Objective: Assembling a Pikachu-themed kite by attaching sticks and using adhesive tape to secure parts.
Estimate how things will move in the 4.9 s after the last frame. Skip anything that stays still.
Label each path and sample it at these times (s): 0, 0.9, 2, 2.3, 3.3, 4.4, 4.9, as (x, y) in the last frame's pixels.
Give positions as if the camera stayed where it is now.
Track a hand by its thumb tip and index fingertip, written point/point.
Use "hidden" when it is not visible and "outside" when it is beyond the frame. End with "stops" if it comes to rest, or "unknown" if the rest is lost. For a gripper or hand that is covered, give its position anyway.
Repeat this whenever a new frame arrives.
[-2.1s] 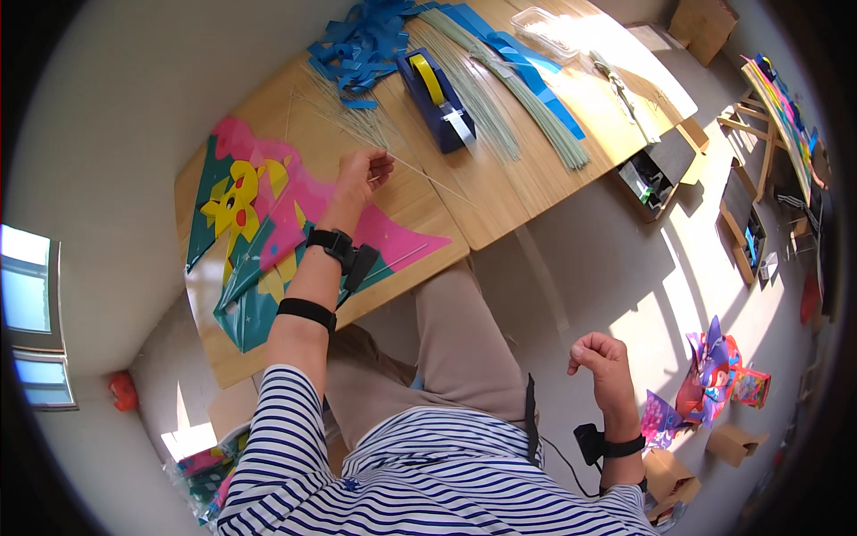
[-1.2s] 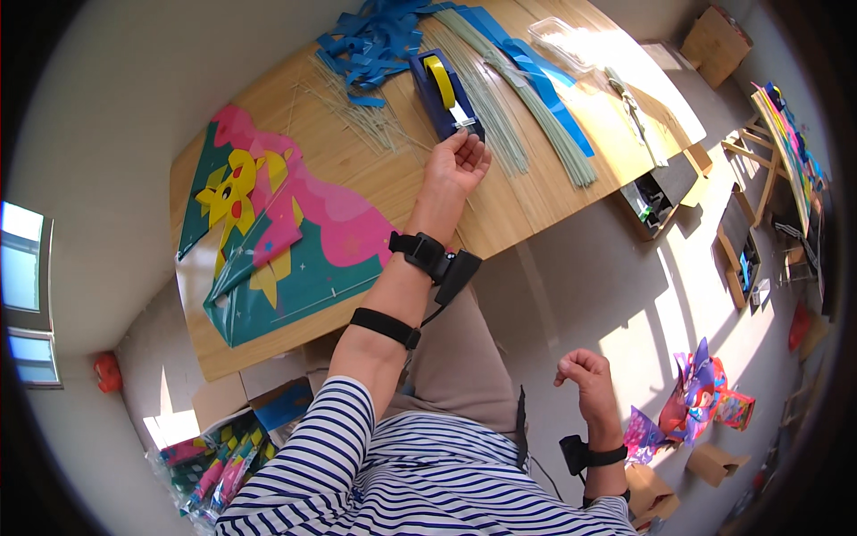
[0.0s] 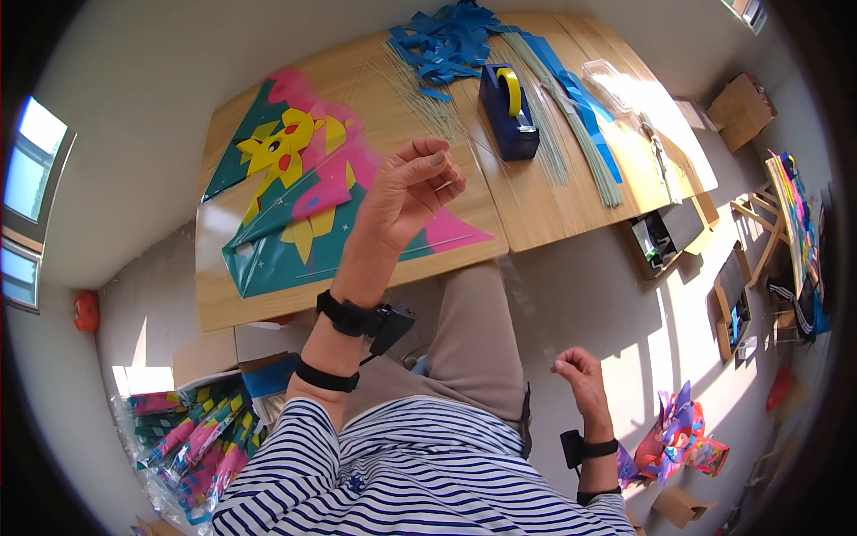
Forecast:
clear adhesive tape piece: (439, 159) (248, 289) (255, 292) (270, 288) (265, 286) (278, 271) (286, 262)
clear adhesive tape piece: (550, 359) (520, 326) (492, 252) (489, 236) (472, 220) (489, 225) (498, 219)
left hand: (436, 155)/(437, 146) (251, 287)/(239, 279) (253, 291)/(244, 284) (265, 287)/(255, 278) (259, 284)/(250, 276) (278, 269)/(270, 263) (286, 260)/(280, 250)
right hand: (557, 364)/(558, 364) (538, 339)/(540, 330) (502, 251)/(501, 245) (498, 233)/(495, 225) (477, 218)/(472, 213) (493, 221)/(491, 217) (504, 214)/(502, 210)

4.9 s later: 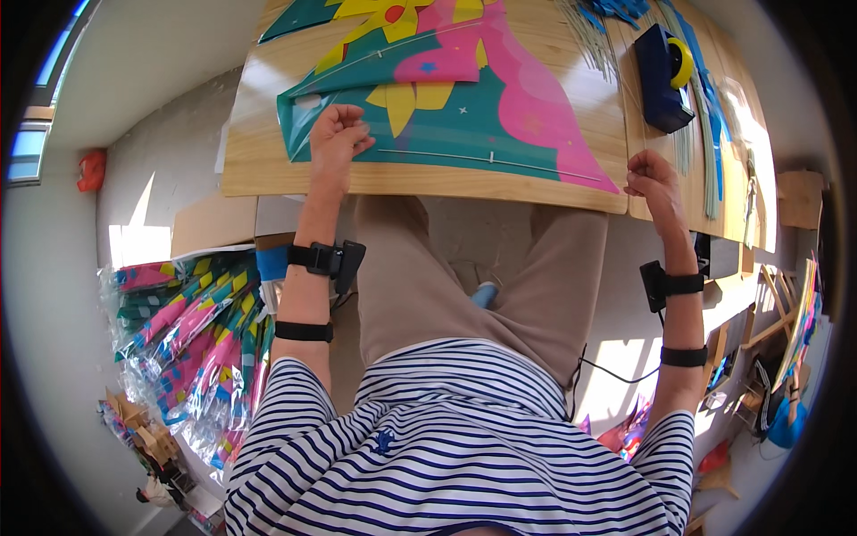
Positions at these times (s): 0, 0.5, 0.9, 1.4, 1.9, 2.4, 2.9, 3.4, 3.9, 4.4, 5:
clear adhesive tape piece: (364, 129) (369, 133) (369, 136) (356, 137) (346, 142) (345, 142) (361, 141) (362, 139) (363, 139) (358, 139) (347, 139)
clear adhesive tape piece: (623, 176) (624, 178) (624, 179) (616, 175) (605, 167) (603, 167) (616, 168) (617, 170) (617, 170) (613, 171) (604, 167)
left hand: (365, 127)/(361, 113) (369, 132)/(365, 117) (369, 135)/(365, 121) (356, 135)/(348, 122) (344, 138)/(335, 126) (342, 139)/(334, 127) (361, 139)/(352, 125) (361, 139)/(353, 124) (361, 137)/(354, 124) (357, 135)/(348, 123) (344, 135)/(334, 125)
right hand: (631, 174)/(630, 169) (632, 176)/(631, 172) (631, 179)/(631, 173) (622, 174)/(622, 167) (609, 167)/(610, 163) (606, 166)/(606, 161) (623, 166)/(621, 160) (622, 169)/(621, 162) (624, 169)/(622, 163) (620, 170)/(619, 165) (609, 164)/(608, 159)

